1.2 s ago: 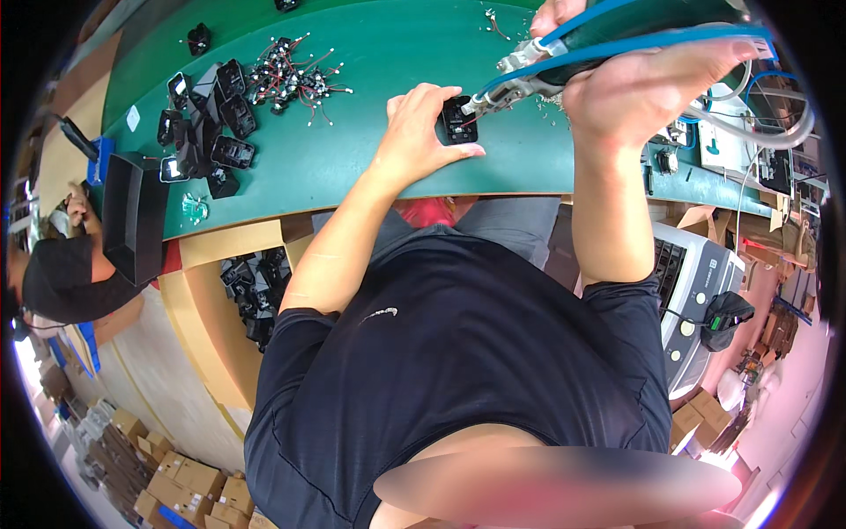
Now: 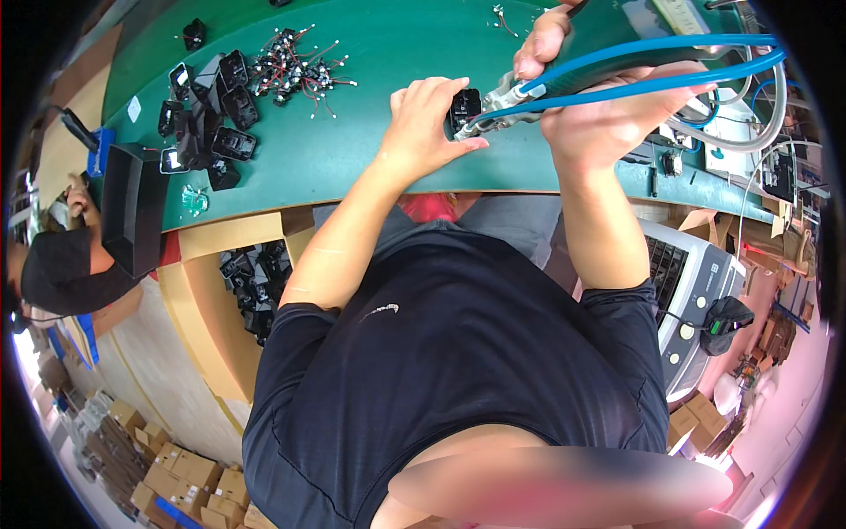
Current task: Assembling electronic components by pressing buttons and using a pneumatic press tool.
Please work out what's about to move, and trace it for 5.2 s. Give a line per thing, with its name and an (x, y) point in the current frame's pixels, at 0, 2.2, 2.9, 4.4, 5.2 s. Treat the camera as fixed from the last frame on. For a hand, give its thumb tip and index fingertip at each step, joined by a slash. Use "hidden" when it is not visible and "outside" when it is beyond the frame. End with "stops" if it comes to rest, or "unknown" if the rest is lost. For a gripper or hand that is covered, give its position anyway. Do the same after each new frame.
green pneumatic tool with blue hoses: (608, 46) (588, 40) (704, 42) (699, 28) (696, 29)
left hand: (481, 150)/(467, 84) (479, 145)/(466, 83) (477, 139)/(469, 70) (536, 106)/(534, 100) (533, 118)/(539, 101)
right hand: (712, 89)/outside (678, 86)/(536, 3) unknown

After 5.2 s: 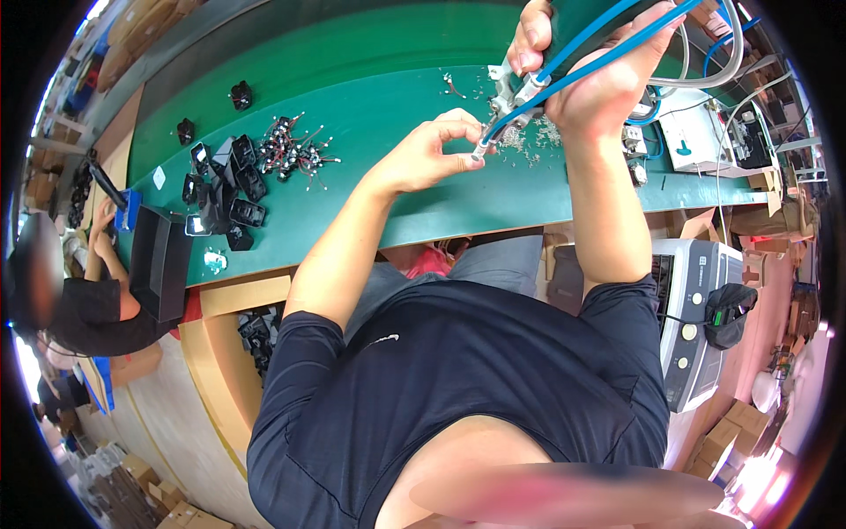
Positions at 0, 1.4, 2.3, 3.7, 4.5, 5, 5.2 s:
green pneumatic tool with blue hoses: (582, 33) (543, 67) (461, 93) (526, 42) (471, 66) stops
black plastic housing: hidden (424, 162) (432, 189) (326, 54) (288, 79) stops
black plastic housing: (247, 213) (247, 213) (247, 213) hidden (251, 211) (279, 236) (327, 224)
small button with red wires: hidden hidden hidden hidden hidden (344, 164) (407, 188)
left hand: (483, 165)/(488, 149) (436, 199)/(421, 119) (457, 216)/(428, 168) (336, 60)/(315, 31) (283, 211)/(240, 196) (315, 236)/(277, 204) (353, 234)/(323, 192)
right hand: (676, 23)/outside (617, 40)/(511, 7) (576, 89)/(443, 53) (585, 35)/(530, 12) (295, 173)/(299, 171) (359, 190)/(355, 180) (409, 197)/(405, 189)

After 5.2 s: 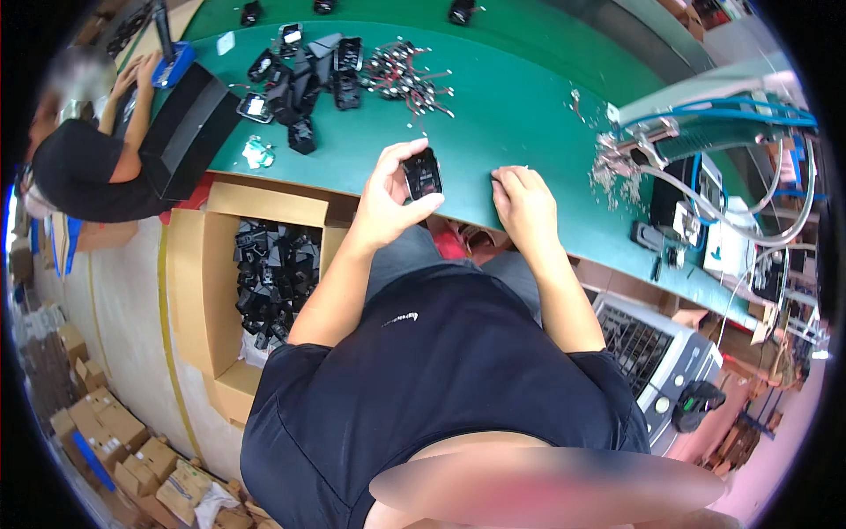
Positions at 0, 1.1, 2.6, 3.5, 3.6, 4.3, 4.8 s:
green pneumatic tool with blue hoses: (701, 138) (701, 138) (690, 122) (655, 151) (664, 156) (650, 142) (641, 128)
black plastic housing: (422, 175) (503, 235) (531, 168) (531, 173) (534, 173) stops
small button with red wires: (497, 176) hidden (518, 169) hidden hidden hidden hidden
left hand: (437, 196)/(422, 140) (476, 226)/(498, 179) (521, 196)/(523, 142) (523, 203)/(527, 150) stops
right hand: (494, 185)/(495, 176) (482, 223)/(488, 218) (770, 96)/(712, 59) (697, 184)/(628, 104) (697, 187)/(625, 107) (705, 161)/(616, 84) (675, 166)/(604, 93)

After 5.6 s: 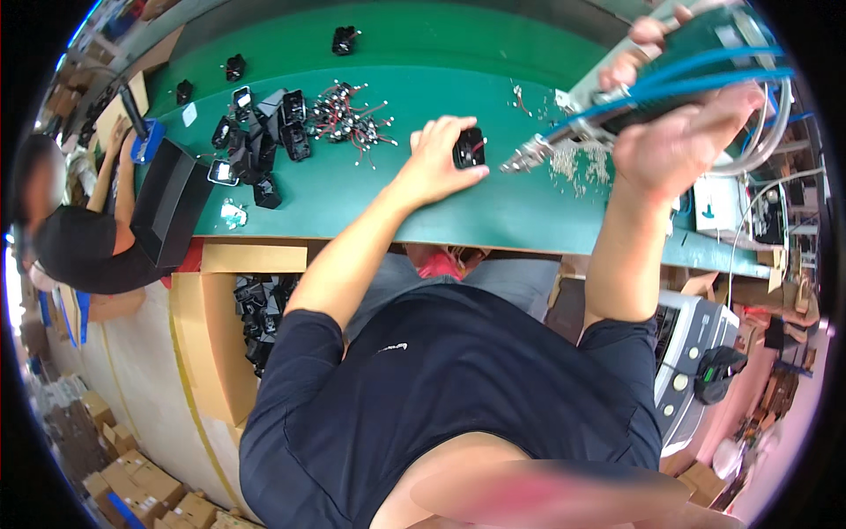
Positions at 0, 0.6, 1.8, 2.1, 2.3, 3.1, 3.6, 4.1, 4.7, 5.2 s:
green pneumatic tool with blue hoses: (668, 77) (633, 70) stops
black plastic housing: (469, 148) (370, 63) stops
black plastic housing: (296, 143) hidden (365, 189) (352, 165) (348, 167) (345, 173) (346, 181) (378, 187) (424, 191) (449, 196)
small button with red wires: hidden hidden (367, 131) (369, 133) (378, 140) (374, 152) (376, 144) (400, 154) (431, 200) (451, 206)
left hand: (479, 170)/(469, 119) (353, 80)/(347, 54) (392, 204)/(369, 157) (380, 171)/(357, 137) (373, 171)/(349, 140) (360, 177)/(344, 151) (371, 187)/(346, 154) (395, 199)/(381, 158) (439, 217)/(421, 154) (457, 218)/(457, 165)
right hand: (728, 88)/(677, 29) (608, 145)/(662, 121) (386, 138)/(370, 126) (377, 150)/(369, 137) (380, 149)/(374, 138) (375, 160)/(371, 148) (373, 146)/(375, 141) (403, 152)/(404, 152) (443, 200)/(441, 192) (461, 214)/(459, 205)

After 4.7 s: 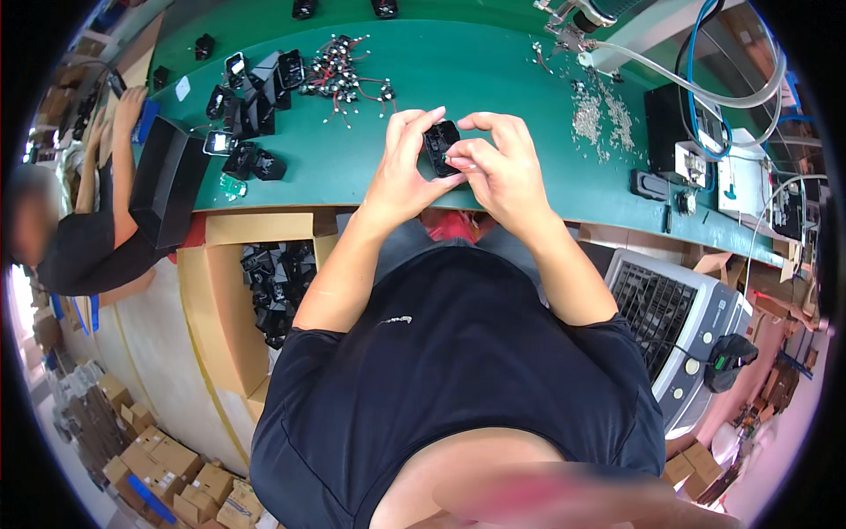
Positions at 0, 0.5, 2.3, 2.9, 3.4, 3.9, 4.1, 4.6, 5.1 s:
green pneumatic tool with blue hoses: (601, 11) (601, 11) (622, 88) (615, 81) (585, 74) (584, 73) (571, 66) (687, 57) outside
black plastic housing: (443, 148) (469, 154) (499, 140) (497, 139) (502, 149) (502, 150) (501, 148) (445, 4) (425, 5)
small button with red wires: (449, 157) (472, 165) hidden hidden hidden hidden hidden hidden hidden
left hand: (458, 176)/(440, 108) (477, 178)/(479, 122) (509, 173)/(504, 114) (508, 173)/(504, 116) (507, 178)/(504, 121) (509, 179)/(502, 125) (507, 177)/(501, 125) (454, 26)/outside (267, 129)/(271, 114)
right hand: (463, 159)/(461, 149) (482, 174)/(480, 165) (700, 103)/(593, 33) (709, 98)/(601, 29) (678, 75)/(570, 15) (661, 85)/(563, 29) (640, 67)/(555, 27) (673, 51)/(702, 42) (420, 111)/(411, 98)

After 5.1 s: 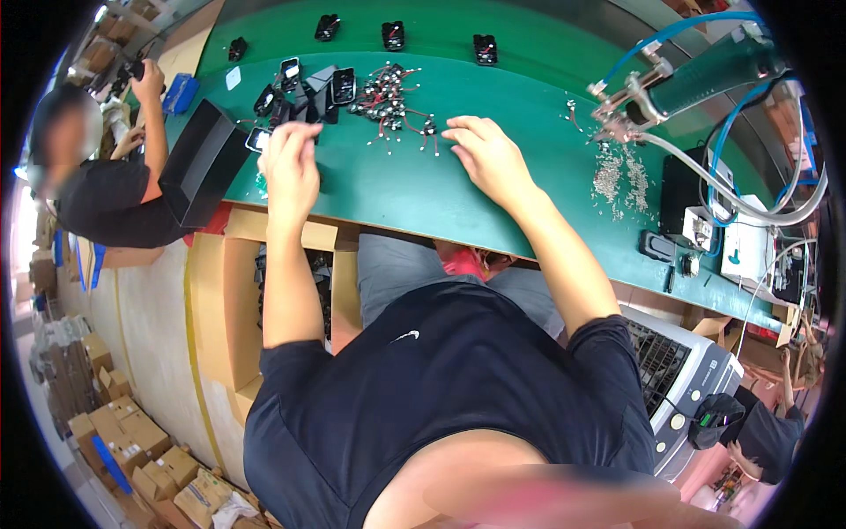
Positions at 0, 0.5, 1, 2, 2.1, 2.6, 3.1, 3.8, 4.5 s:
green pneumatic tool with blue hoses: (701, 77) (701, 77) (701, 77) (701, 77) (701, 77) (701, 77) (701, 77) (685, 105) (667, 133)
black plastic housing: (305, 176) (303, 175) (472, 206) (473, 180) (475, 179) (498, 192) (497, 193) (510, 197) (520, 184)
small button with red wires: (430, 130) (450, 140) (500, 175) (535, 213) (532, 209) (523, 209) (502, 200) (513, 201) (522, 187)
small button with red wires: hidden hidden (494, 170) (456, 125) stops
left hand: (310, 141)/(317, 128) (327, 180)/(315, 175) (482, 206)/(466, 204) (460, 221)/(460, 139) (472, 218)/(472, 142) (497, 219)/(507, 164) (498, 222)/(509, 166) (511, 219)/(526, 172) (523, 220)/(524, 160)
right hand: (455, 152)/(449, 138) (464, 144)/(463, 137) (499, 179)/(503, 172) (532, 221)/(535, 208) (535, 217)/(535, 206) (523, 217)/(526, 212) (503, 214)/(503, 205) (514, 211)/(518, 211) (739, 111)/(706, 90)

